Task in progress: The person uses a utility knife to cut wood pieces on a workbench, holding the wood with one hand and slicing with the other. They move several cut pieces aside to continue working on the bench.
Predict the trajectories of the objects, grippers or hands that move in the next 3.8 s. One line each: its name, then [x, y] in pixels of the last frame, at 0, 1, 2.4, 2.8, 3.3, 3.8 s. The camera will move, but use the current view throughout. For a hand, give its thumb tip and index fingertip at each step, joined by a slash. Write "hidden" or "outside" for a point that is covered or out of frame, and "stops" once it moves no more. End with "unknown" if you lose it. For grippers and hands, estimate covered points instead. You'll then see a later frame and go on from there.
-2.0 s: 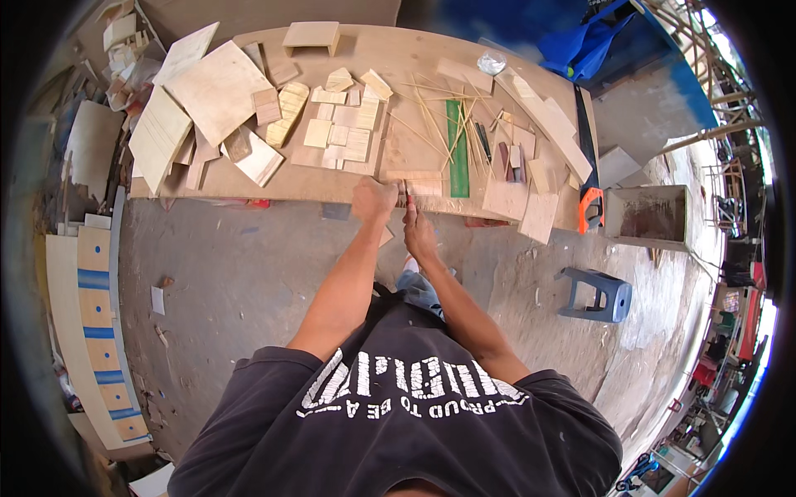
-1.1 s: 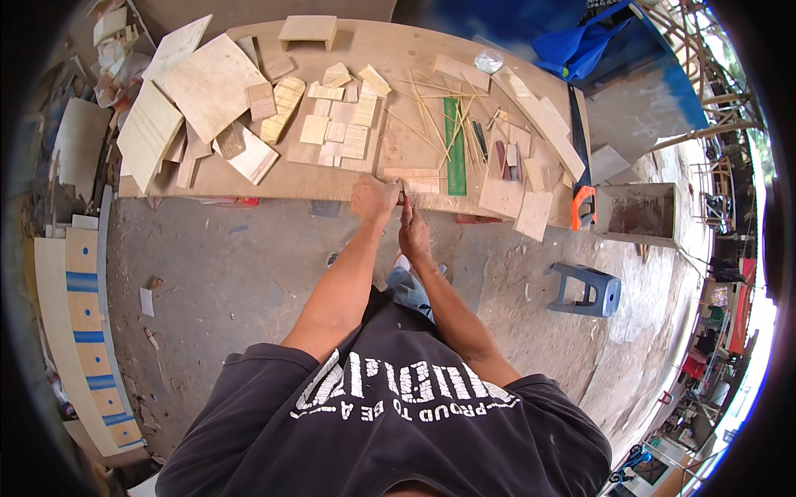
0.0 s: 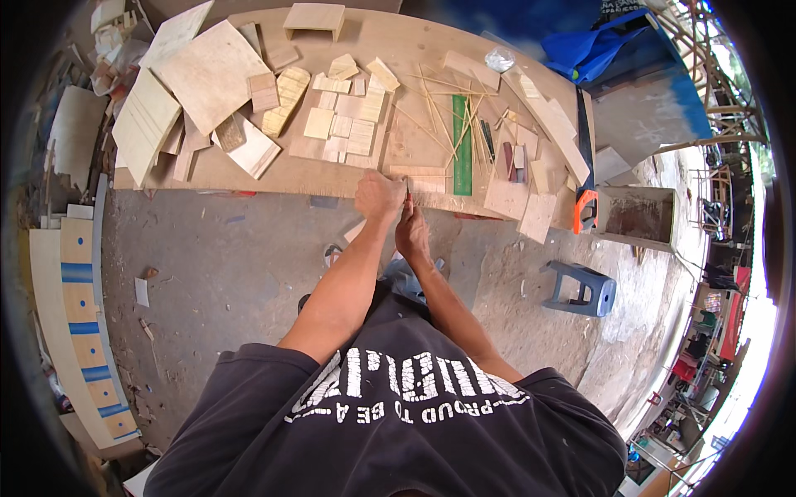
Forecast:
left hand: [402, 177]/[377, 181] [396, 175]/[377, 182] [401, 180]/[399, 178] [397, 183]/[394, 177] [395, 182]/[397, 174] [401, 178]/[402, 177]

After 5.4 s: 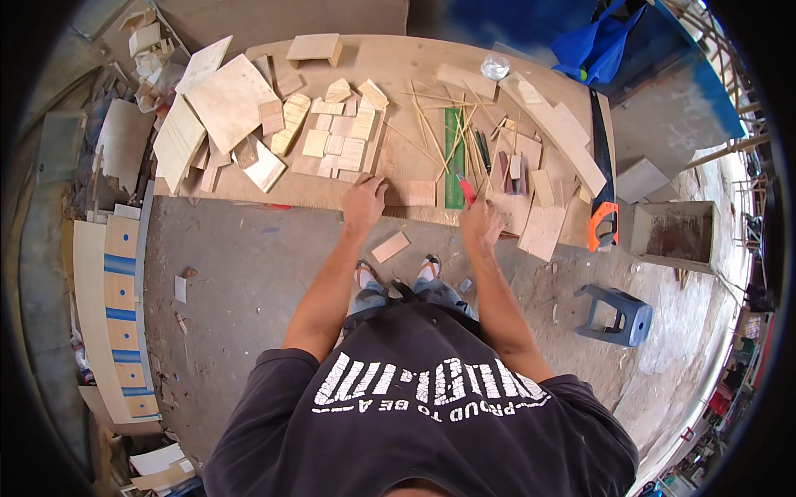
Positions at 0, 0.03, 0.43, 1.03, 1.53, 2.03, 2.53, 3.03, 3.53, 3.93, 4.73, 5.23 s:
red utility knife: [466, 189] [467, 188] [480, 186] [443, 201] [413, 190] [408, 184] [411, 178] [408, 182] [406, 212] stops
left hand: [381, 183]/[381, 180] [383, 182]/[382, 180] [384, 177]/[382, 175] [399, 211]/[402, 206] [382, 201]/[386, 195] [388, 193]/[389, 188] [387, 191]/[388, 184] [385, 205]/[391, 192] [386, 209]/[390, 194] [383, 200]/[381, 190] [380, 199]/[377, 191] [390, 189]/[392, 190]
right hand: [469, 205]/[479, 203] [470, 204]/[478, 203] [470, 200]/[473, 204] [423, 203]/[427, 203] [409, 198]/[417, 194] [410, 190]/[414, 185] [412, 184]/[415, 179] [408, 190]/[410, 183] [404, 218]/[410, 228] stops

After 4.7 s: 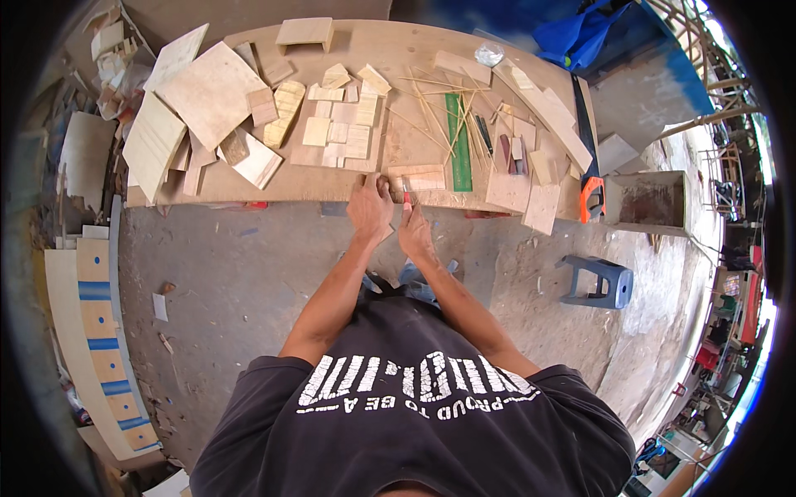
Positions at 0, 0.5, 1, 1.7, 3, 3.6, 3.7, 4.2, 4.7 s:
left hand: [385, 186]/[380, 179] [395, 175]/[397, 176] stops

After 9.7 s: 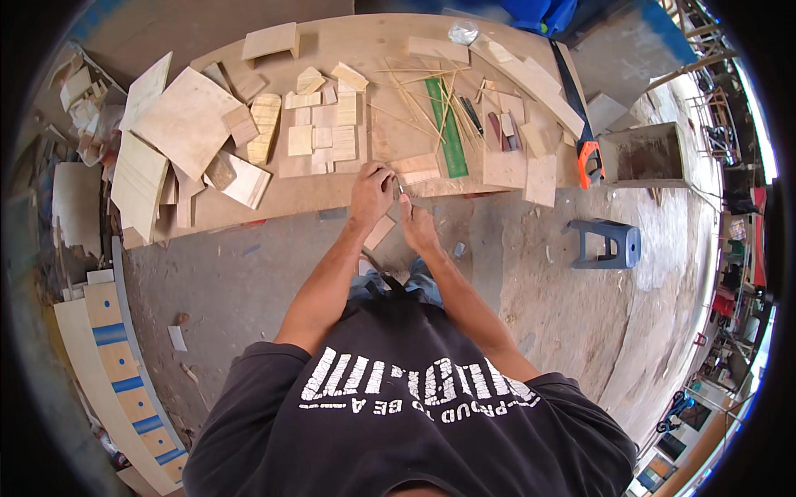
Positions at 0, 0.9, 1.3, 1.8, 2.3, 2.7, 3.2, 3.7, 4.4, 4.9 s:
red utility knife: [403, 198] [404, 197] [398, 193] [467, 243] [472, 239] [465, 206] [467, 197] [474, 205] stops
left hand: [389, 178]/[390, 175] [390, 178]/[390, 174] [389, 182]/[390, 179] [385, 173]/[386, 170] [377, 175]/[377, 169] [387, 161]/[386, 163] [387, 152]/[387, 151] [388, 151]/[388, 151] [377, 155]/[376, 151] [385, 156]/[380, 154]
right hand: [401, 196]/[402, 216] [401, 194]/[404, 216] [398, 195]/[396, 218] [457, 240]/[456, 250] [463, 241]/[467, 249] [454, 209]/[461, 217] [456, 201]/[465, 208] [462, 208]/[470, 215] [462, 212]/[468, 216] [461, 215]/[469, 220]

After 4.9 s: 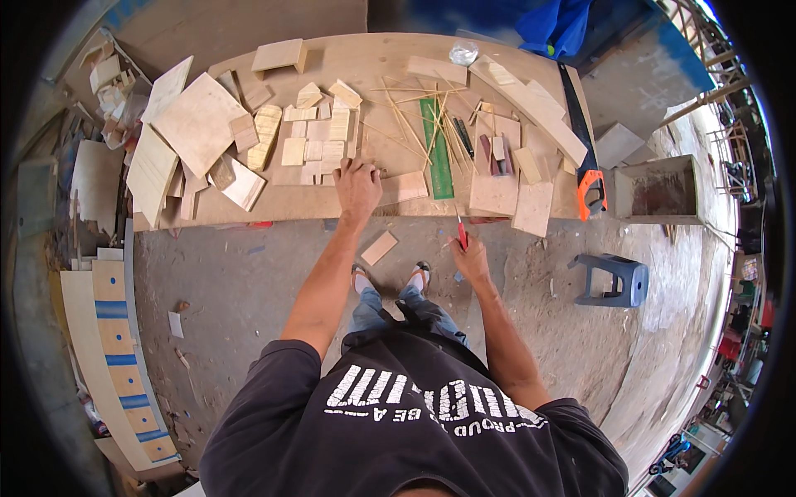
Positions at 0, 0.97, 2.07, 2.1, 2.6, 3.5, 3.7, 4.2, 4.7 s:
red utility knife: [461, 235] [462, 236] [426, 210] [421, 207] [400, 188] stops
left hand: [377, 173]/[373, 171] [389, 190]/[384, 179] [385, 191]/[381, 173] stops
right hand: [449, 238]/[458, 244] [450, 239]/[459, 244] [421, 213]/[430, 224] [418, 209]/[427, 221] [397, 192]/[415, 196] stops

